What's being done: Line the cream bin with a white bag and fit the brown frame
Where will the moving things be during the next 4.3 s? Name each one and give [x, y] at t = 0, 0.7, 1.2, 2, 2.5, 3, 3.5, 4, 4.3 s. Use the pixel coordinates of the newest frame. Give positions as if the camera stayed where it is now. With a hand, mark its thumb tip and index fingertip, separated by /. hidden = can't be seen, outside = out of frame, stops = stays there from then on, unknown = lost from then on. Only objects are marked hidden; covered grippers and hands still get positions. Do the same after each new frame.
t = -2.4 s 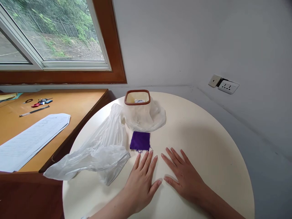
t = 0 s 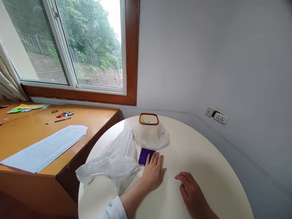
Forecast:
cream plastic bin: [149, 129] [149, 129] [149, 129] [149, 129] [149, 129] [149, 129] [149, 129] [163, 143] [167, 159]
brown rectangular frame: [149, 119] [149, 119] [149, 119] [149, 119] [149, 119] [149, 119] [150, 119] [167, 130] [171, 142]
white bag with crumpled paper: [152, 134] [152, 134] [152, 134] [152, 134] [152, 134] [152, 134] [151, 136] [163, 148] [169, 163]
left hand: [165, 169]/[163, 157] [161, 168]/[160, 159] [161, 168]/[160, 158] [162, 167]/[154, 155] [158, 166]/[160, 162] [157, 166]/[161, 165] [158, 165]/[159, 161] [156, 160]/[158, 151] [161, 162]/[149, 144]
right hand: [185, 183]/[175, 180] [182, 180]/[174, 177] [183, 178]/[177, 175] [181, 179]/[176, 178] [182, 179]/[184, 184] [164, 136]/[161, 136] [152, 126]/[152, 127] [170, 139]/[169, 140] [179, 157]/[178, 158]

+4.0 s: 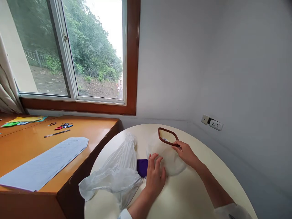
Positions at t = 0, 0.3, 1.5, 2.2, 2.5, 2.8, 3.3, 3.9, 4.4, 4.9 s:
cream plastic bin: [166, 151] [172, 166] [176, 176] [178, 175] [178, 177] [178, 177] [178, 176] [178, 175] [179, 175] [181, 175]
brown rectangular frame: [169, 137] [174, 149] [178, 159] [180, 153] [198, 134] [199, 149] [197, 152] [199, 152] [203, 151] [203, 151]
white bag with crumpled paper: [167, 156] [173, 172] [176, 182] stops
left hand: [162, 167]/[163, 158] [167, 169]/[155, 152] [175, 188]/[159, 153] [175, 186]/[159, 153] stops
right hand: [173, 146]/[172, 148] [184, 162]/[182, 163] [190, 172]/[192, 174] [192, 165]/[192, 166] [202, 147]/[200, 145] [199, 155]/[197, 155] [197, 158]/[194, 158] [196, 159]/[194, 158] [194, 159]/[191, 159] [187, 166]/[184, 163]

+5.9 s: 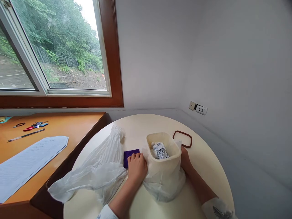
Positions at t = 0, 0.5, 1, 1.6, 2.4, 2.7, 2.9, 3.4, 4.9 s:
white bag with crumpled paper: [163, 168] [164, 167] [161, 165] [161, 156] [167, 152] [168, 153] [168, 152] [166, 137] [166, 125]
left hand: [143, 160]/[144, 157] [144, 155]/[149, 151] [140, 154]/[144, 146] [131, 144]/[136, 134] [113, 154]/[131, 148] [111, 151]/[117, 160] [113, 152]/[112, 161] [121, 127]/[113, 134] [172, 90]/[176, 91]
right hand: [175, 150]/[176, 152] [175, 149]/[173, 148] [174, 149]/[172, 146] [181, 139]/[178, 137] [212, 140]/[204, 133] [220, 156]/[207, 142] [217, 146]/[209, 145] [214, 121]/[205, 120] [159, 125]/[158, 112]

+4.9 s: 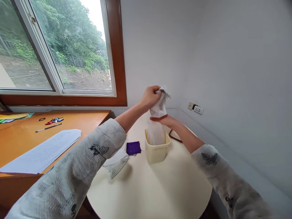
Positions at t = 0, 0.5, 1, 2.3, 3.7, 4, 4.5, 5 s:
cream plastic bin: [157, 147] [157, 147] [158, 141] hidden [149, 121] stops
white bag with crumpled paper: [157, 120] [163, 110] [178, 98] [157, 139] [153, 155] [153, 156] [152, 160] [155, 163]
left hand: [162, 94]/[165, 95] [154, 132]/[157, 127] [157, 144]/[161, 141] [161, 136]/[163, 135] [154, 133]/[162, 137] [153, 132]/[161, 136] [157, 138]/[158, 140] [150, 138]/[157, 141]
right hand: [153, 119]/[153, 110] [168, 90]/[167, 91] [191, 71]/[196, 65] [151, 114]/[152, 110] [163, 148]/[157, 145] [155, 150]/[149, 147] [151, 154]/[145, 151] [149, 143]/[148, 139]

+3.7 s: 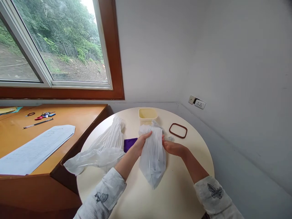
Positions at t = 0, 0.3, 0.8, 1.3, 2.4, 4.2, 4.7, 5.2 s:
white bag with crumpled paper: [153, 155] [152, 157] [151, 161] [154, 164] [150, 170] [166, 162] [159, 167] [164, 161]
left hand: [153, 131]/[162, 135] [152, 130]/[162, 134] [157, 137]/[159, 138] [150, 137]/[157, 139] [152, 163]/[157, 136] [142, 133]/[161, 122] [155, 154]/[164, 139] [157, 143]/[155, 129]
right hand: [164, 148]/[157, 144] [155, 150]/[147, 146] [150, 156]/[144, 150] [149, 143]/[147, 137] [167, 126]/[170, 128] unknown

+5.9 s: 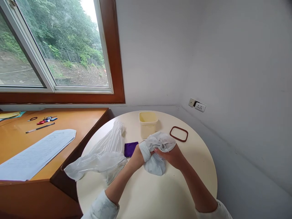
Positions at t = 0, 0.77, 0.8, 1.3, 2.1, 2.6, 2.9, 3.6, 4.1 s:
white bag with crumpled paper: [156, 153] [153, 147] [153, 147] [154, 150] [154, 157] [155, 158] [151, 160] [151, 156] [160, 157]
left hand: [157, 151]/[157, 140] [150, 150]/[154, 150] [150, 151]/[154, 150] [153, 149]/[155, 153] [155, 152]/[154, 153] [154, 150]/[156, 149] [151, 148]/[151, 147] [151, 148]/[151, 144] [160, 160]/[153, 142]
right hand: [155, 149]/[154, 143] [149, 150]/[151, 151] [150, 149]/[151, 151] [158, 145]/[157, 147] [157, 146]/[156, 149] [156, 147]/[153, 143] [155, 151]/[150, 147] [149, 154]/[148, 147] [163, 144]/[162, 140]

